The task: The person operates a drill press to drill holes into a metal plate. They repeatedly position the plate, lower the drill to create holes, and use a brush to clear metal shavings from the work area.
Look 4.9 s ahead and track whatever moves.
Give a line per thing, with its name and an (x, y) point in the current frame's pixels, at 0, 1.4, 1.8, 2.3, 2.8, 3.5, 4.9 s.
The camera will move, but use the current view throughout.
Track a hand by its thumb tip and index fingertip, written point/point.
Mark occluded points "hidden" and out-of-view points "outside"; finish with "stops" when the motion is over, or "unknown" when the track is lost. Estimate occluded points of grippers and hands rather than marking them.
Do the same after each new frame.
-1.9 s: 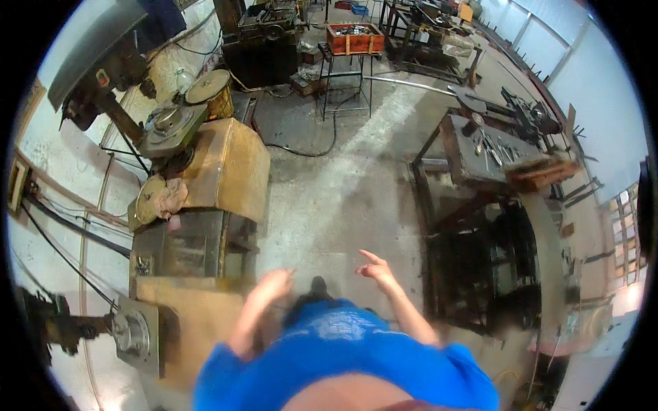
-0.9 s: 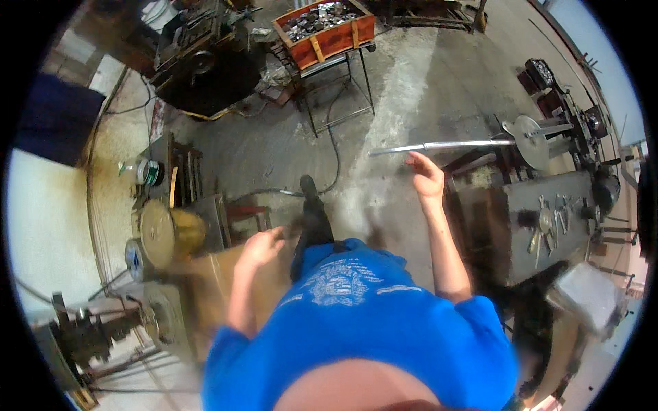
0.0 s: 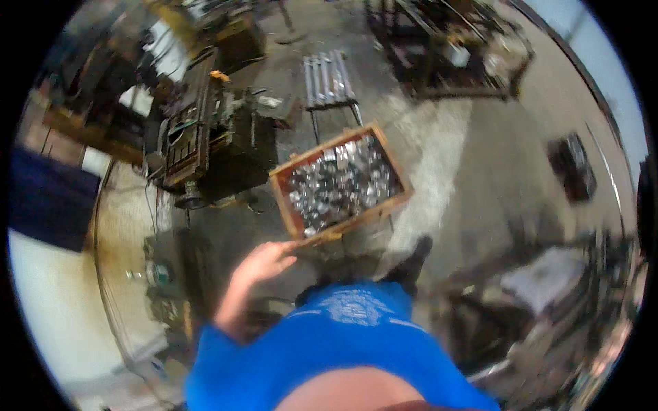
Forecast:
left hand: (294, 260)/(295, 244) (371, 60)/(359, 60) (357, 46)/(346, 49) (316, 38)/(306, 42) (308, 23)/(300, 30) outside/(279, 6) (163, 31)/(161, 36)
right hand: (412, 349)/(412, 345) (440, 77)/(430, 75) (392, 30)/(380, 27) (353, 13)/(345, 14) (328, 11)/(325, 13) outside (163, 11)/(153, 8)

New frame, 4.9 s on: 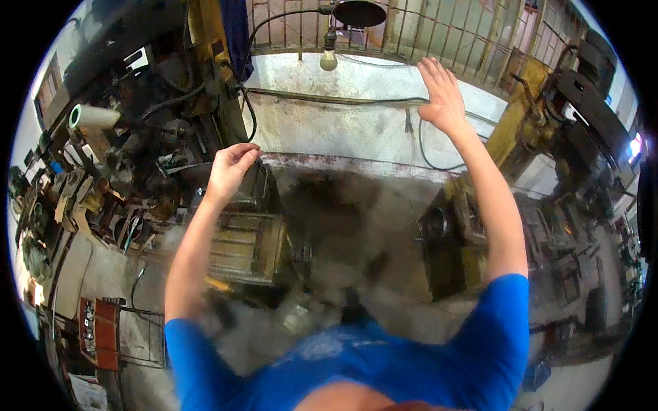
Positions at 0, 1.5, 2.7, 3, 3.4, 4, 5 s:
left hand: (256, 151)/(260, 148) (328, 33)/(324, 35) (326, 47)/(317, 41) (328, 46)/(319, 41) (330, 47)/(315, 42) (305, 141)/(298, 130) outside
right hand: (429, 102)/(423, 64) (389, 30)/(383, 10) (336, 62)/(332, 46) (337, 58)/(332, 46) (343, 57)/(333, 48) (375, 91)/(367, 83) (392, 307)/(388, 305)

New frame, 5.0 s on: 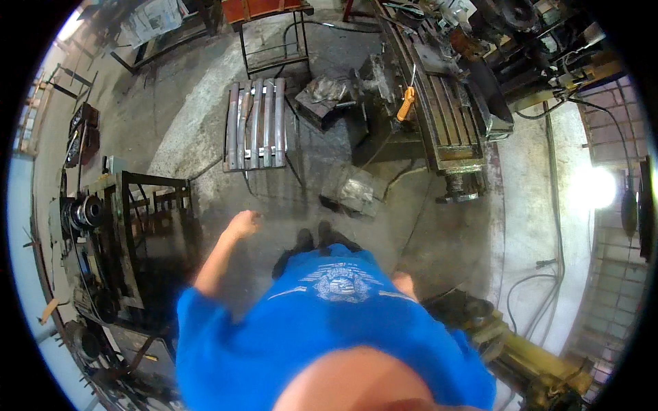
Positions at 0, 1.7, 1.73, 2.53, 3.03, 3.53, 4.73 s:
slatted metal stool: (255, 124) (259, 82) (259, 78) hidden hidden hidden hidden
left hand: (256, 224)/(258, 213) (255, 107)/(256, 111) (257, 102)/(258, 106) (244, 63)/(245, 67) (241, 71)/(243, 75) (331, 41)/(332, 44) (413, 46)/(418, 41)
right hand: (392, 280)/(392, 275) (345, 203)/(342, 202) (342, 201)/(338, 200) (267, 179)/(266, 179) (237, 179)/(237, 180) (321, 168)/(323, 165) (408, 136)/(419, 123)

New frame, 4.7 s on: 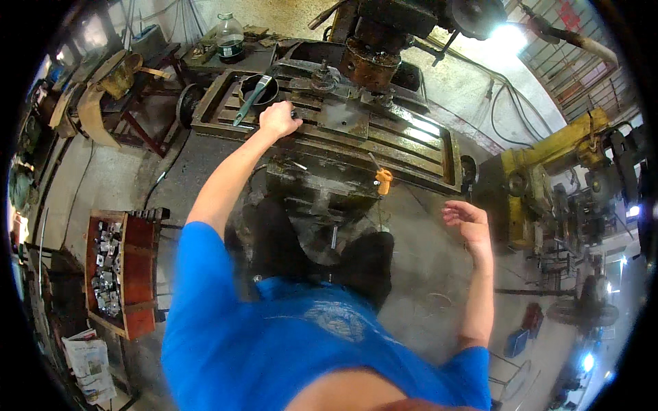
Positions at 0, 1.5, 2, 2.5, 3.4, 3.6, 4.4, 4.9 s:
small square metal plate: (294, 114) (354, 101) stops
drill press feed lever: (581, 43) (581, 43) hidden hidden (558, 120) (548, 123) (555, 124) (557, 117)
left hand: (300, 123)/(290, 110) (350, 109)/(349, 97) (350, 106)/(348, 90) (348, 105)/(342, 94) (348, 106)/(346, 96) (349, 105)/(345, 95) (351, 105)/(345, 93) (350, 105)/(351, 93)
right hand: (460, 227)/(447, 204) (533, 168)/(524, 138) unknown

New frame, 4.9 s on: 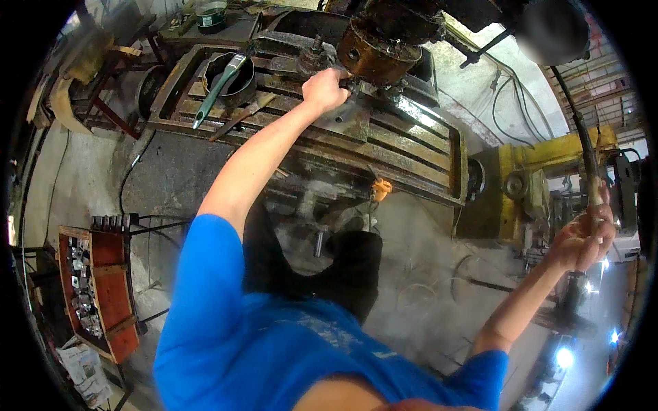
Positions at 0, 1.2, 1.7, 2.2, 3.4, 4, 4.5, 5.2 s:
green-handled brush: (217, 90) (217, 90) (217, 90) (220, 85) (316, 93) (212, 61) (214, 77) (207, 87)
drill press feed lever: (588, 154) (574, 156) (591, 160) (572, 143) (573, 156) (560, 148) (549, 144) (563, 142)
left hand: (346, 93)/(348, 77) (347, 93)/(343, 76) (309, 91)/(312, 71) (227, 100)/(213, 67) (299, 99)/(303, 102) (210, 78)/(205, 65) (208, 86)/(197, 73) (106, 147)/(102, 143)
right hand: (599, 234)/(595, 229) (573, 230)/(576, 230) (596, 220)/(595, 218) (567, 221)/(575, 220) (565, 225)/(573, 223) (547, 222)/(555, 222) (529, 221)/(538, 222) (552, 223)/(559, 221)

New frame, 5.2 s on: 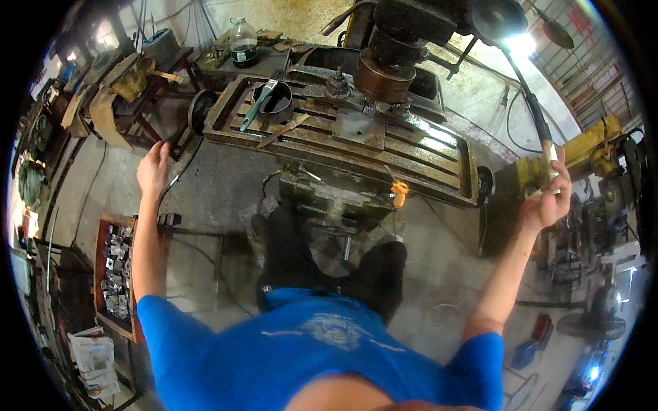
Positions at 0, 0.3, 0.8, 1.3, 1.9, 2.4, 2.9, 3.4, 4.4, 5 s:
small square metal plate: hidden hidden hidden hidden hidden (105, 252) (135, 194) (260, 175) (359, 124) (359, 127)
orange air blow gun: (399, 192) (399, 192) (399, 192) (399, 192) (398, 193) (376, 238) (386, 128) (398, 147) (425, 183) (399, 191)
drill press feed lever: (539, 118) (545, 116) (572, 111) (601, 70) (601, 70) (601, 70) (601, 70) (601, 70) (601, 70) hidden
left hand: (165, 146)/(159, 144) (129, 180)/(126, 182) (111, 221)/(106, 223) (113, 257)/(109, 256) (121, 254)/(115, 253) (113, 247)/(106, 249) (120, 198)/(125, 194) (253, 162)/(259, 157) (361, 121)/(354, 123) (361, 124)/(353, 125)
right hand: (545, 191)/(551, 187) (555, 188)/(561, 183) (605, 152)/(600, 139) (590, 176)/(589, 157) (397, 210)/(394, 200) (403, 247)/(391, 223) (394, 145)/(399, 144) (405, 168)/(411, 170) (421, 198)/(411, 184) (399, 203)/(397, 193)

